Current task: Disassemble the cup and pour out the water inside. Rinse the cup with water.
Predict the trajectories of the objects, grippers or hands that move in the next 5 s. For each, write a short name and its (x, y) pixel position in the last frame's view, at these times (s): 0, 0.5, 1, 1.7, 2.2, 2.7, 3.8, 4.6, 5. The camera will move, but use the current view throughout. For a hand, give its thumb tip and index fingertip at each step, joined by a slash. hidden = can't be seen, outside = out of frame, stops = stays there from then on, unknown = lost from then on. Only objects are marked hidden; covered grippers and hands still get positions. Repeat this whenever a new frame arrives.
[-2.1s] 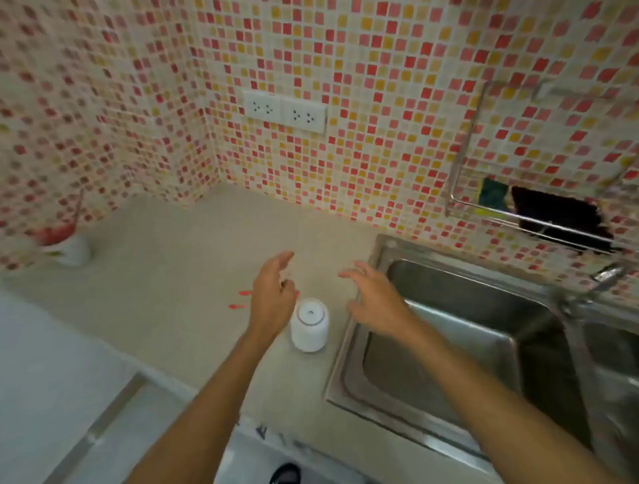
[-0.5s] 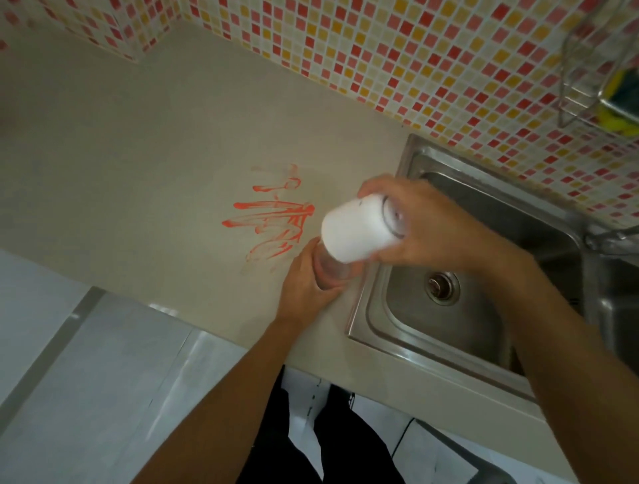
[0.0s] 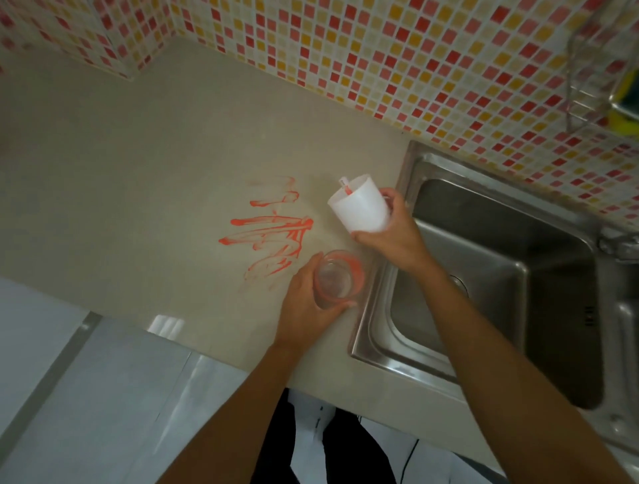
small clear plastic cup: (337, 278) (338, 280) (393, 291) (469, 318) (474, 303) (548, 265) outside (634, 261) (630, 262)
chrome faucet handle: (608, 245) (608, 245) (608, 245) (608, 245) (608, 245) (608, 245) (607, 249) (619, 253) (629, 250)
left hand: (356, 302)/(319, 252) (353, 298)/(319, 261) (409, 314)/(385, 267) (455, 338)/(463, 300) (450, 309)/(471, 289) (547, 284)/(546, 240) outside outside/(622, 246) (634, 292)/(630, 254)
right hand: (351, 237)/(375, 192) (343, 237)/(378, 198) (457, 341)/(481, 316) (508, 366)/(521, 351) (509, 366)/(520, 352) (584, 327)/(604, 314) (584, 274)/(580, 254) (600, 267)/(600, 252) outside

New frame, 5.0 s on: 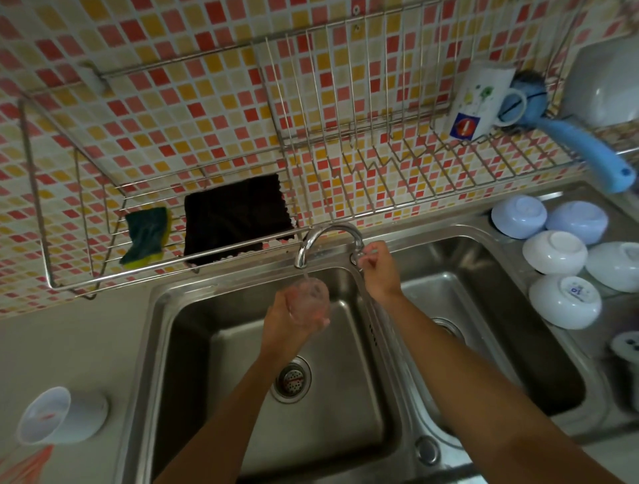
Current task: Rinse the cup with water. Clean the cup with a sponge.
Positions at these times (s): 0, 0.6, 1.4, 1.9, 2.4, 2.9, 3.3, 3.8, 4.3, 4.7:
small clear plastic cup: (309, 301) (301, 317) (298, 342) (287, 344) (279, 362) (213, 389) (166, 359) (146, 338) (142, 339) (185, 347)
yellow and green sponge: (146, 236) (146, 236) (146, 236) (146, 236) (146, 236) (146, 236) (146, 236) (137, 234) (100, 213) (206, 338)
left hand: (328, 324)/(307, 294) (318, 341)/(289, 306) (311, 361)/(291, 326) (284, 359)/(282, 320) (282, 372)/(273, 339) (231, 405)/(195, 371) (184, 374)/(143, 339) (165, 361)/(122, 317) (157, 362)/(124, 315) (206, 371)/(178, 320)
right hand: (362, 261)/(363, 255) (358, 299)/(364, 277) (381, 359)/(369, 321) (377, 361)/(368, 322) (360, 352)/(362, 312) (292, 384)/(291, 344) (147, 296)/(133, 268) (113, 243)/(132, 241) (85, 228)/(84, 195) (194, 340)/(202, 323)

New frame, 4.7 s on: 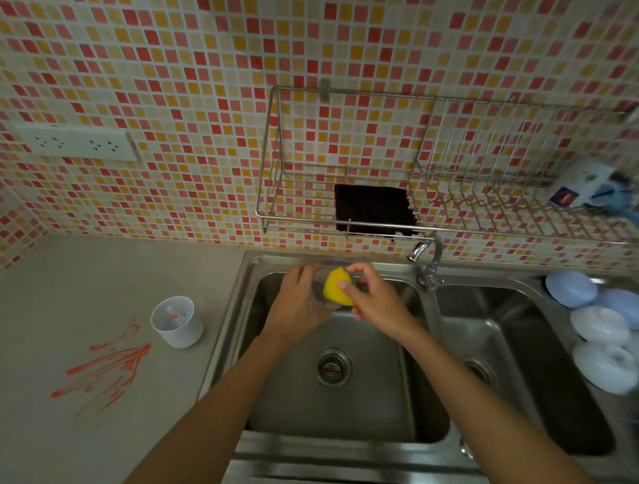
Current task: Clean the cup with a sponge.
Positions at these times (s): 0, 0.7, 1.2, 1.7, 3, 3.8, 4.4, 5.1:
small clear plastic cup: (323, 287) (360, 317) (364, 313) (361, 306) (362, 302) (360, 299) (361, 294) (354, 292)
yellow and green sponge: (338, 286) (367, 326) (366, 320) (360, 320) (361, 316) (355, 317) (361, 306) (358, 292)
left hand: (335, 310)/(323, 266) (363, 333)/(359, 294) (361, 328)/(363, 290) (360, 321)/(360, 285) (367, 331)/(357, 279) (363, 320)/(361, 279) (369, 316)/(360, 272) (356, 310)/(358, 270)
right hand: (342, 281)/(345, 273) (376, 332)/(363, 317) (379, 324)/(365, 312) (371, 332)/(364, 319) (374, 324)/(370, 320) (367, 314)/(355, 310) (374, 318)/(367, 312) (376, 312)/(359, 300)

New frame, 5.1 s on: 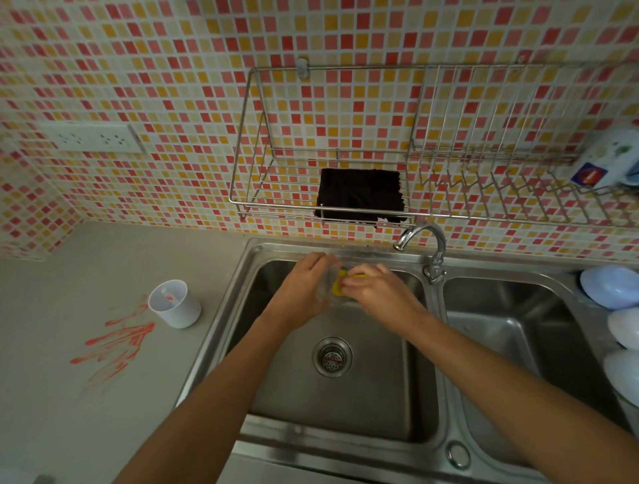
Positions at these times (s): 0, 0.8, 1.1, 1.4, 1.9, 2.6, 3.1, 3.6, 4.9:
small clear plastic cup: (332, 281) (335, 284) (333, 274) (327, 269) (329, 279) (327, 298) (325, 302) (333, 288) (328, 295)
yellow and green sponge: (339, 282) (337, 297) (338, 285) (323, 284) (335, 284) (325, 311) (327, 316) (341, 295) (328, 311)
left hand: (333, 301)/(337, 259) (334, 308)/(341, 263) (341, 298)/(326, 249) (336, 289)/(314, 249) (334, 299)/(335, 258) (325, 318)/(329, 276) (321, 322)/(327, 279) (336, 318)/(332, 260) (327, 318)/(331, 271)
right hand: (355, 304)/(337, 290) (348, 316)/(334, 299) (358, 301)/(340, 287) (337, 296)/(326, 280) (354, 302)/(335, 290) (338, 320)/(323, 310) (346, 332)/(326, 320) (354, 312)/(344, 304) (342, 313)/(328, 309)

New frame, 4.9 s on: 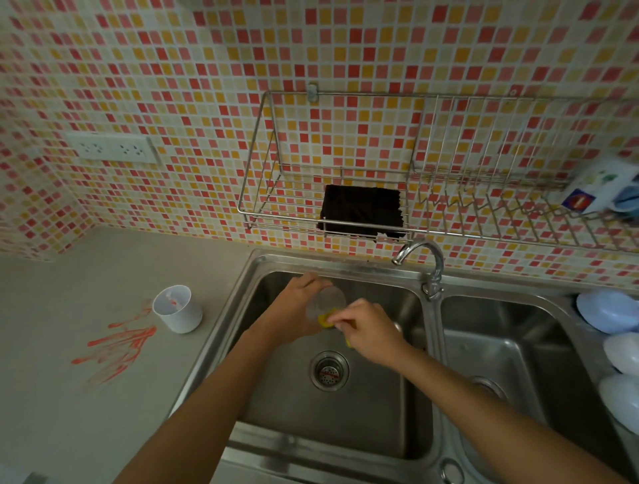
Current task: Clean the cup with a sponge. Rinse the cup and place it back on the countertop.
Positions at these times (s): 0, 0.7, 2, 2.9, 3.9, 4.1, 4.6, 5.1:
small clear plastic cup: (326, 304) (303, 304) (299, 294) (277, 275) (384, 290) (394, 290) (404, 283) (384, 290)
yellow and green sponge: (326, 320) (313, 309) (302, 300) (281, 186) (299, 206) stops
left hand: (325, 327)/(331, 282) (312, 340)/(302, 280) (297, 311)/(307, 273) (277, 298)/(277, 253) (391, 319)/(385, 278) (401, 320)/(399, 288) (418, 307)/(406, 276) (395, 311)/(383, 280)
right hand: (340, 323)/(326, 318) (327, 328)/(313, 322) (315, 321)/(297, 302) (289, 185)/(286, 184) (435, 292)/(445, 287) (426, 294)/(421, 282) (418, 299)/(410, 286) (419, 293)/(412, 290)

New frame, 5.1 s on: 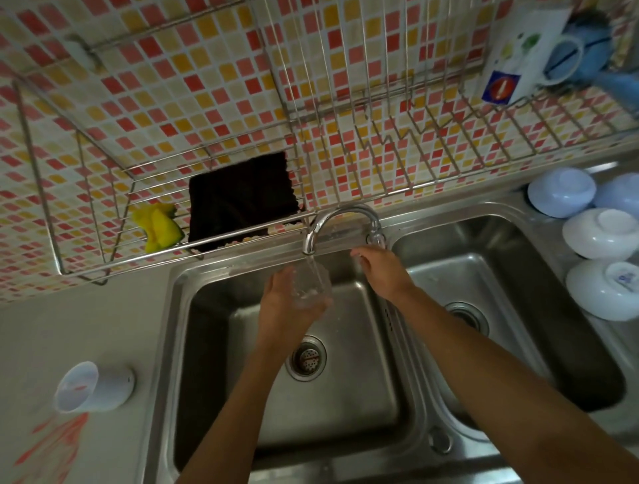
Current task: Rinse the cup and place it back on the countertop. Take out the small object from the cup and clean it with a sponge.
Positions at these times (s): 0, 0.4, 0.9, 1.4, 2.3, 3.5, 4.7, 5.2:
small clear plastic cup: (310, 283) (311, 288) (319, 286) (318, 287) (324, 325) hidden (49, 469) (41, 479)
left hand: (331, 303)/(307, 270) (329, 314)/(307, 276) (337, 308)/(312, 267) (337, 305)/(307, 266) (334, 344)/(316, 307) (313, 348)/(325, 309) (88, 463)/(42, 453) (25, 465)/(18, 441)
right hand: (360, 258)/(352, 256) (359, 256)/(354, 259) (365, 256)/(356, 256) (380, 243)/(374, 241) (386, 333)/(386, 297) (383, 332)/(384, 296) (115, 417)/(127, 362) (58, 424)/(89, 363)

